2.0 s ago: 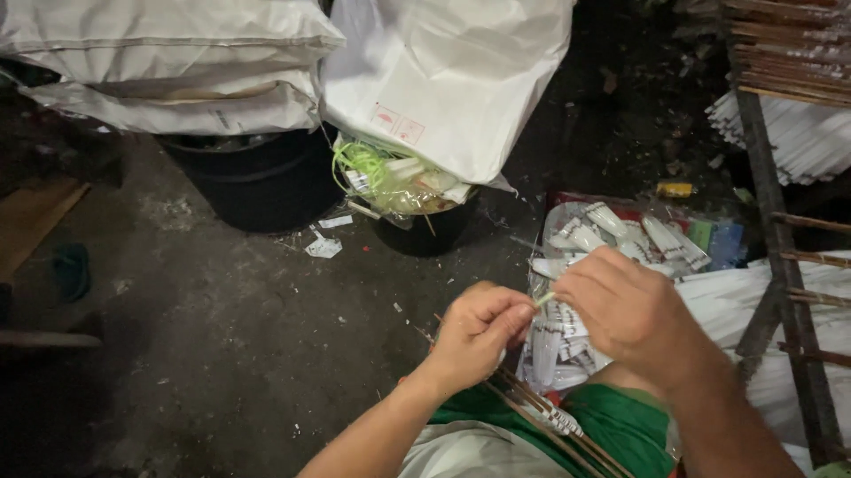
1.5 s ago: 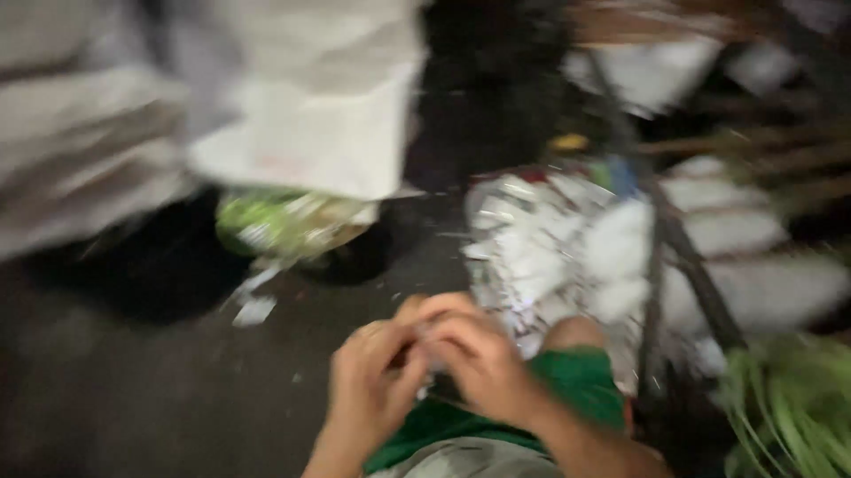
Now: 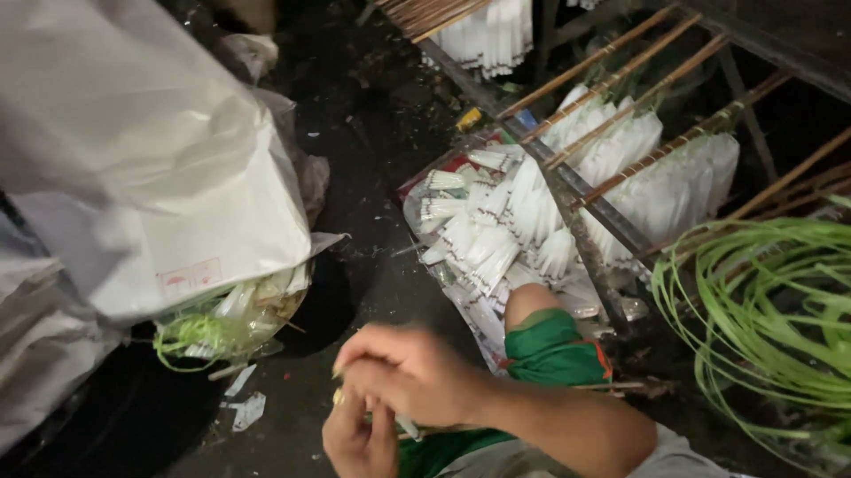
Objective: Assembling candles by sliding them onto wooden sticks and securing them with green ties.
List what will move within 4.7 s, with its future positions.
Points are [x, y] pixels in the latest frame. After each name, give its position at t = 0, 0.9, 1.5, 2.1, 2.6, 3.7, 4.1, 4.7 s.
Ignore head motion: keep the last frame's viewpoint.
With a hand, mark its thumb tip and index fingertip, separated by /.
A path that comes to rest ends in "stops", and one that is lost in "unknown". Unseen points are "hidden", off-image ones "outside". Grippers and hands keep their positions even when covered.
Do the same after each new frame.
white candle bundle: [407, 425] [467, 350] [503, 105] [516, 95] [488, 162] hidden hidden hidden
thin wooden stick: hidden hidden hidden hidden hidden hidden [448, 398] [456, 374]
left hand: [378, 392]/[380, 386] [451, 287]/[454, 279] [458, 316]/[461, 320] [467, 304]/[466, 312] [466, 302]/[466, 311] [455, 309]/[456, 316] [445, 379]/[439, 389] [431, 379]/[432, 379]
right hand: [353, 368]/[341, 371] [448, 295]/[435, 290] outside [512, 32]/[519, 32] [469, 153]/[484, 127] [540, 82]/[540, 69] [516, 377]/[510, 368] [554, 355]/[557, 347]

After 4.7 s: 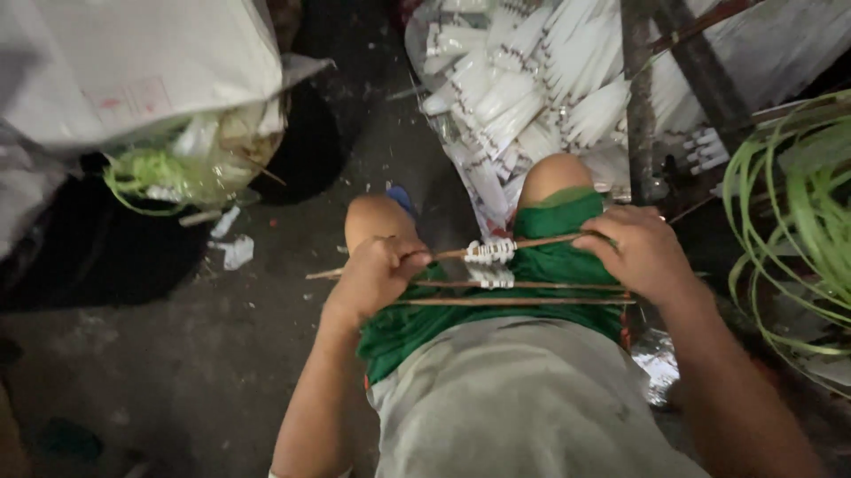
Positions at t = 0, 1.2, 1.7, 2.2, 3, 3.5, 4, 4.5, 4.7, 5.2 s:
white candle bundle: [491, 252] [455, 209] [462, 196] [452, 194] [481, 187] [501, 182] [393, 160] [409, 182] [449, 183] [477, 183]
thin wooden stick: [459, 254] [502, 180] [503, 163] [488, 150] [571, 112] [504, 109] [434, 107] [416, 111] [466, 123] [507, 139]
small bunch of green ties: hidden hidden outside outside [598, 239] [607, 221] [610, 241] [597, 248] [595, 235] [560, 307]
single green tie strip: hidden hidden hidden hidden hidden [505, 190] [467, 197] [450, 217] [479, 232] [506, 241]
left hand: [430, 258]/[430, 257] [467, 205]/[455, 212] [470, 183]/[458, 195] [455, 193]/[441, 211] [566, 232]/[552, 218] [520, 208]/[516, 209] [485, 177]/[487, 188] [424, 217]/[425, 218] [468, 226]/[465, 227] [504, 248]/[492, 228]
right hand: [576, 243]/[581, 233] outside outside outside [603, 239]/[593, 226] [642, 241]/[623, 231] [621, 257]/[612, 251] [613, 243]/[619, 225] [553, 233]/[551, 209] [501, 229]/[502, 196]

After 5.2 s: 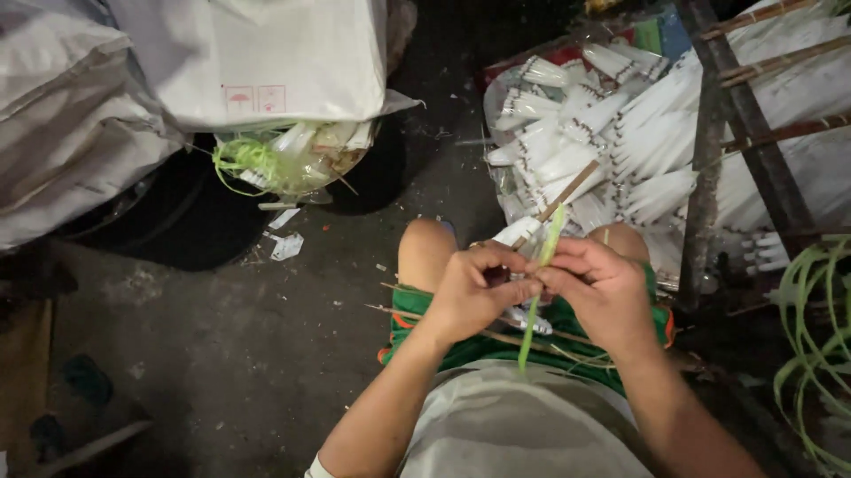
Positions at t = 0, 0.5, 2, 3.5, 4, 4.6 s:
white candle bundle: [519, 235] [525, 226] [467, 187] [435, 326] [440, 309] [431, 319]
thin wooden stick: [558, 199] [559, 189] [473, 149] [242, 379] [284, 391] [280, 382]
single green tie strip: [539, 285] [529, 288] hidden [444, 214] [458, 282] [445, 283]
left hand: [536, 291]/[530, 271] [539, 275]/[537, 271] [462, 210]/[461, 211] [428, 318]/[415, 315] [429, 308]/[423, 287] [426, 305]/[433, 292]

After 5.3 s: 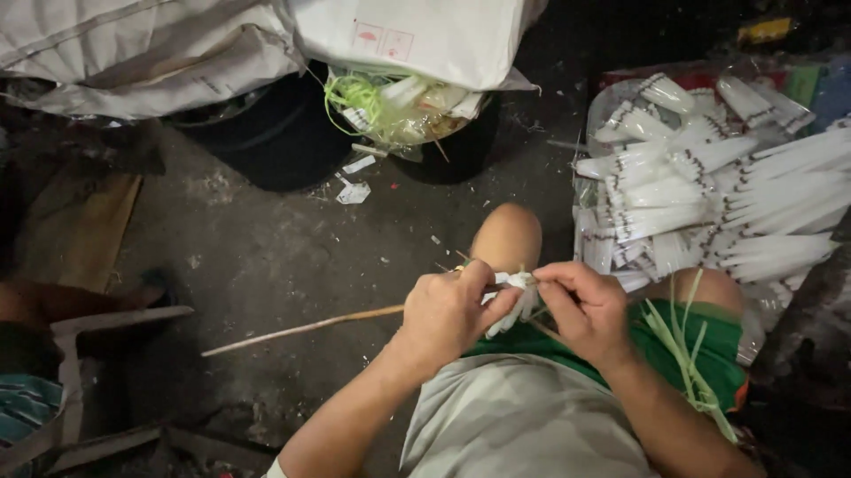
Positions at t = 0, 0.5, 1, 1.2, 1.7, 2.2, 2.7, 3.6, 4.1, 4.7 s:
white candle bundle: [513, 300] [518, 314] [599, 259] [630, 247] [531, 285] [496, 281] [500, 285] [532, 297] [521, 298] [518, 294]
thin wooden stick: [366, 315] [286, 275] [449, 330] [525, 354] stops
single green tie strip: [532, 276] [559, 240] [592, 197] [657, 196] [529, 220] [534, 233] [536, 234] [531, 238] [537, 227] [528, 222]
left hand: [515, 294]/[483, 287] [518, 301]/[481, 292] [572, 380]/[574, 383] outside/[748, 460] [521, 245]/[532, 233] [505, 236]/[520, 249] [520, 237]/[532, 251] [535, 242]/[538, 250] [527, 239]/[544, 231] [515, 231]/[521, 231]
right hand: [544, 282]/[536, 273] [531, 286]/[524, 302] [630, 240]/[620, 243] [663, 223]/[662, 228] [551, 251]/[547, 261] [572, 206]/[592, 166] [566, 217]/[570, 203] [529, 226]/[512, 222] [547, 221]/[543, 217] [533, 223]/[544, 228]

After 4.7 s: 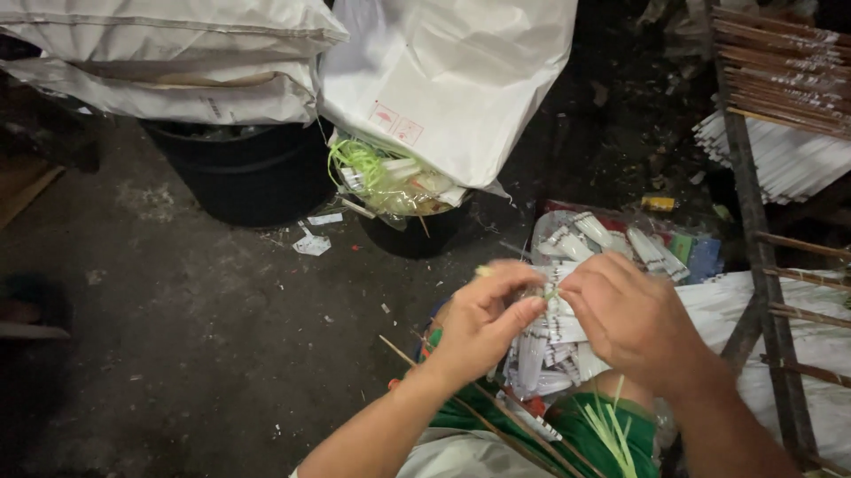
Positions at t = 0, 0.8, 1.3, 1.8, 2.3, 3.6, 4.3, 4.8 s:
white candle bundle: [535, 352] hidden hidden hidden hidden [593, 333] [699, 265] [755, 230]
single green tie strip: [552, 292] hidden hidden hidden [628, 321] hidden hidden hidden
left hand: [537, 298]/[538, 300] [509, 326]/[523, 306] [517, 322]/[505, 328] [519, 310]/[524, 314] [613, 329]/[609, 329] [625, 325]/[637, 320] [518, 308]/[496, 301] [521, 302]/[502, 299]
right hand: [564, 292]/[568, 298] [521, 247]/[516, 247] [527, 323]/[523, 310] unknown

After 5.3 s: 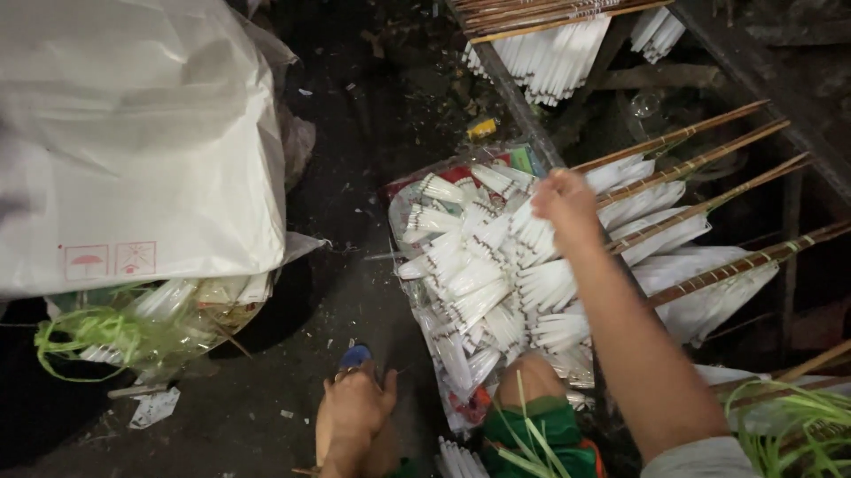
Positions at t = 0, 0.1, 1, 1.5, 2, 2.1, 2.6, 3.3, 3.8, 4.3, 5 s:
white candle bundle: [461, 461] [461, 461] [461, 461] outside [411, 475] [404, 469] [403, 475] [454, 434] [514, 438] [495, 431] [406, 364]
thin wooden stick: outside outside outside outside outside outside outside [487, 449] outside [520, 466] [436, 382]
small bunch of green ties: [535, 451] [535, 451] [535, 451] [535, 451] outside outside outside outside outside outside outside
left hand: [393, 375]/[373, 377] [393, 375]/[374, 380] [396, 381]/[368, 386] outside outside outside outside outside outside outside [431, 462]/[426, 472]
right hand: [539, 184]/[550, 176] [563, 166]/[566, 164] [550, 339]/[548, 325] outside/[555, 470] outside/[571, 463] outside/[587, 462] outside outside outside outside outside

